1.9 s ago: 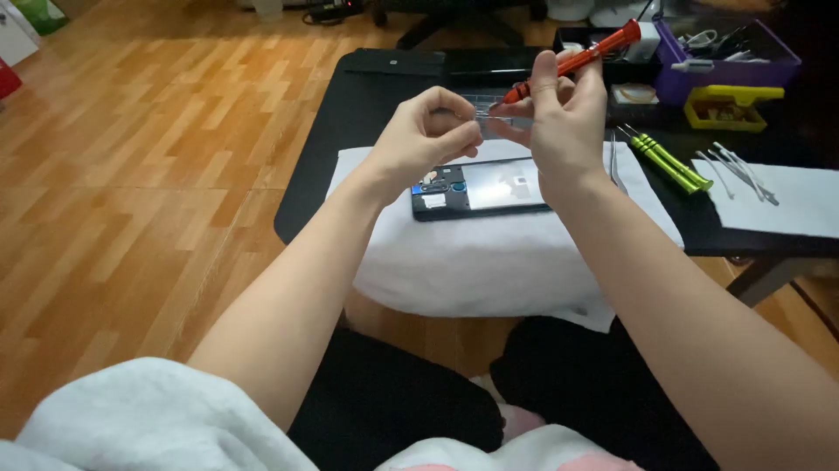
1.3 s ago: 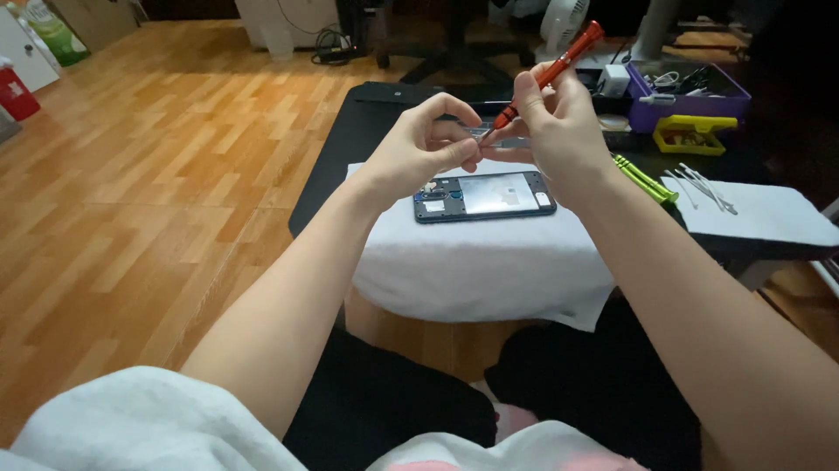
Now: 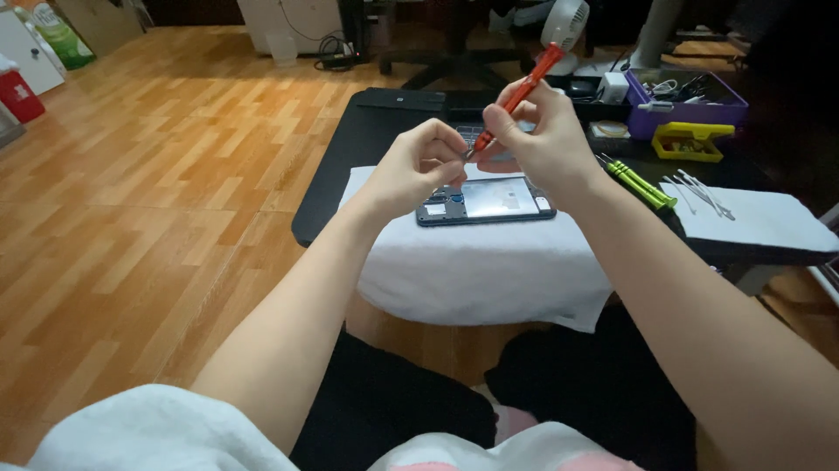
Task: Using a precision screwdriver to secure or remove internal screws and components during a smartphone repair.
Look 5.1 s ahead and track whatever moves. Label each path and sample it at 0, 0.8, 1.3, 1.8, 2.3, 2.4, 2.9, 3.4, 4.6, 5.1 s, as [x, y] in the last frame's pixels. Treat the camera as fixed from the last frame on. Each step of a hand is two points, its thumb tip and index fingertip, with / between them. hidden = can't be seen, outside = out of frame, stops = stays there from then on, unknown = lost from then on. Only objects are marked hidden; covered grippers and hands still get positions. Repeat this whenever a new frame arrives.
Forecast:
red precision screwdriver: [516, 97] [473, 131] [462, 137] [459, 150] [458, 148] [458, 149] [456, 148] [451, 149] stops
tiny screw: [464, 161] [450, 201] [448, 203] hidden hidden hidden hidden hidden hidden hidden
left hand: [463, 163]/[465, 153] [449, 212]/[455, 167] [445, 212]/[448, 155] [444, 214]/[452, 173] [415, 201]/[435, 180] [421, 202]/[440, 188] [438, 205]/[449, 185] [458, 193]/[455, 181] [447, 230]/[420, 174] [446, 231]/[420, 175]
right hand: [481, 111]/[493, 110] [451, 155]/[453, 144] [443, 166]/[444, 151] [445, 172]/[447, 159] [444, 174]/[445, 161] [446, 173]/[447, 162] [445, 171]/[447, 160] [436, 171]/[454, 101] [445, 184]/[447, 104] [442, 186]/[443, 103]

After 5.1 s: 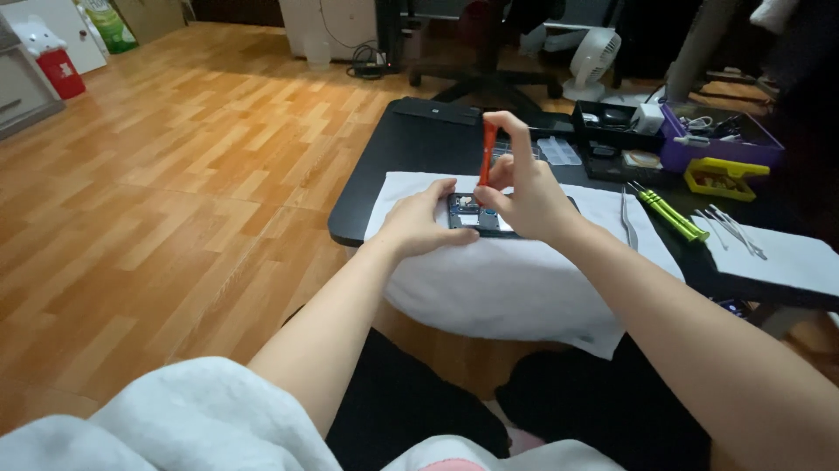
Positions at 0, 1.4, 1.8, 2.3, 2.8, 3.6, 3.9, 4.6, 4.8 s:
right hand: [477, 194]/[489, 114] [481, 191]/[504, 117] [479, 197]/[499, 119] [484, 194]/[491, 117] [487, 196]/[503, 119] [477, 190]/[498, 113] [479, 197]/[488, 115] [481, 191]/[509, 115] [485, 200]/[499, 116]

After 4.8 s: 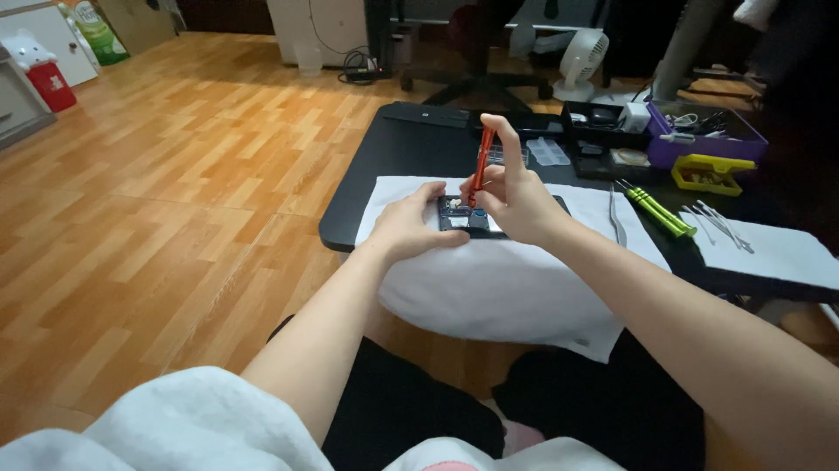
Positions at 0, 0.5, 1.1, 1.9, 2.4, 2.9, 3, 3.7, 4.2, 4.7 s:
red precision screwdriver: [480, 164] [477, 163] [488, 164] [468, 165] [474, 167] [465, 140] [458, 142] [450, 144] [441, 145] [441, 141]
left hand: [469, 240]/[442, 186] [467, 240]/[442, 186] [466, 242]/[443, 187] [468, 240]/[462, 205] [460, 238]/[460, 219] [440, 209]/[428, 176] stops
right hand: [474, 201]/[484, 118] [473, 197]/[475, 117] [468, 190]/[486, 117] [464, 191]/[464, 114] [466, 192]/[476, 119] [453, 162]/[471, 93] [447, 165]/[462, 97] [442, 165]/[446, 102] [432, 168]/[437, 102] [438, 159]/[436, 98]

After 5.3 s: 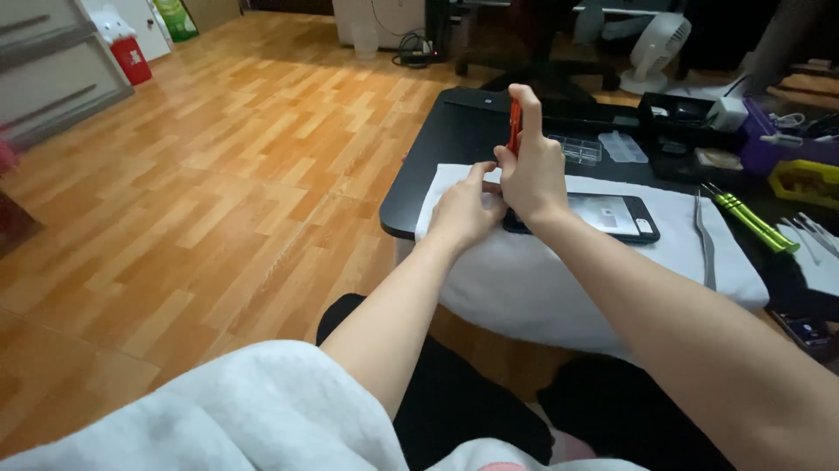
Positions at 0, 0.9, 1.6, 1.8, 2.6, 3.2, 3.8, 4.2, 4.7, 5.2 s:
red precision screwdriver: [514, 133] [719, 144] [722, 144] [705, 146] [699, 150] [626, 118] [534, 161] [557, 163] [544, 187] [538, 184]
small black phone component: hidden hidden hidden hidden hidden [597, 145] [516, 177] [509, 187] hidden hidden
left hand: [504, 206]/[495, 168] [663, 209]/[639, 185] [666, 199]/[649, 187] [661, 195]/[650, 183] [662, 197]/[648, 189] [588, 117]/[588, 145] [526, 169]/[519, 171] [504, 188]/[510, 183] [508, 193]/[516, 185] [508, 192]/[509, 183]
right hand: [502, 150]/[516, 87] [714, 157]/[703, 157] [687, 163]/[727, 167] [678, 175]/[729, 162] [681, 173]/[707, 170] [601, 146]/[606, 143] [522, 184]/[519, 172] [542, 186]/[535, 176] [534, 204]/[529, 189] [524, 201]/[525, 185]

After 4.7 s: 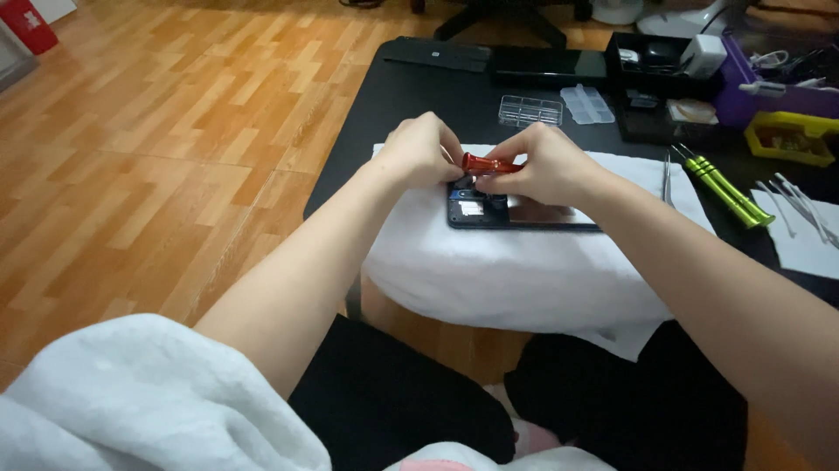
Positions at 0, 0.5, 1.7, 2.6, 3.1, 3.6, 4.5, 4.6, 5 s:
red precision screwdriver: [496, 166] [488, 163] [491, 163] hidden hidden hidden [637, 146] stops
left hand: [457, 173]/[466, 163] [458, 171]/[459, 160] [461, 179]/[461, 163] [463, 191]/[462, 174] [457, 196]/[461, 178] [468, 134]/[473, 129] [512, 125]/[514, 118] [513, 126]/[515, 118] [513, 135]/[517, 130]

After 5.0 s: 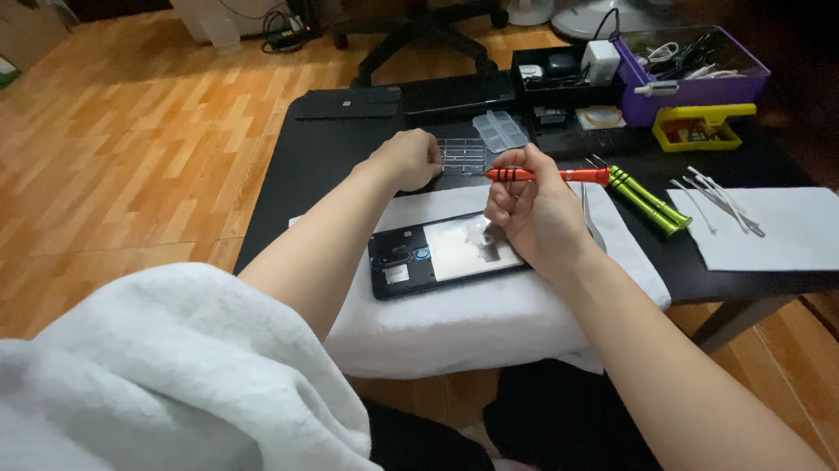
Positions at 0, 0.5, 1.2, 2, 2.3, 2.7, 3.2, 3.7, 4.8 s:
red precision screwdriver: [544, 175] [545, 176] [522, 147] [461, 155] [460, 160] [491, 132] [479, 107] [468, 111] [478, 117]
left hand: [435, 172]/[439, 166] [441, 174]/[441, 168] [415, 180]/[418, 174] [394, 200]/[395, 194] [394, 200]/[395, 194] [433, 169]/[424, 173] [430, 164]/[430, 163] [417, 171]/[419, 168] [435, 173]/[437, 167]
right hand: [529, 145]/[497, 158] [525, 146]/[496, 158] [461, 144]/[470, 144] [415, 160]/[415, 160] [414, 166]/[414, 164] [444, 140]/[450, 143] [448, 133]/[453, 128] [445, 133]/[445, 132] [452, 142]/[452, 141]

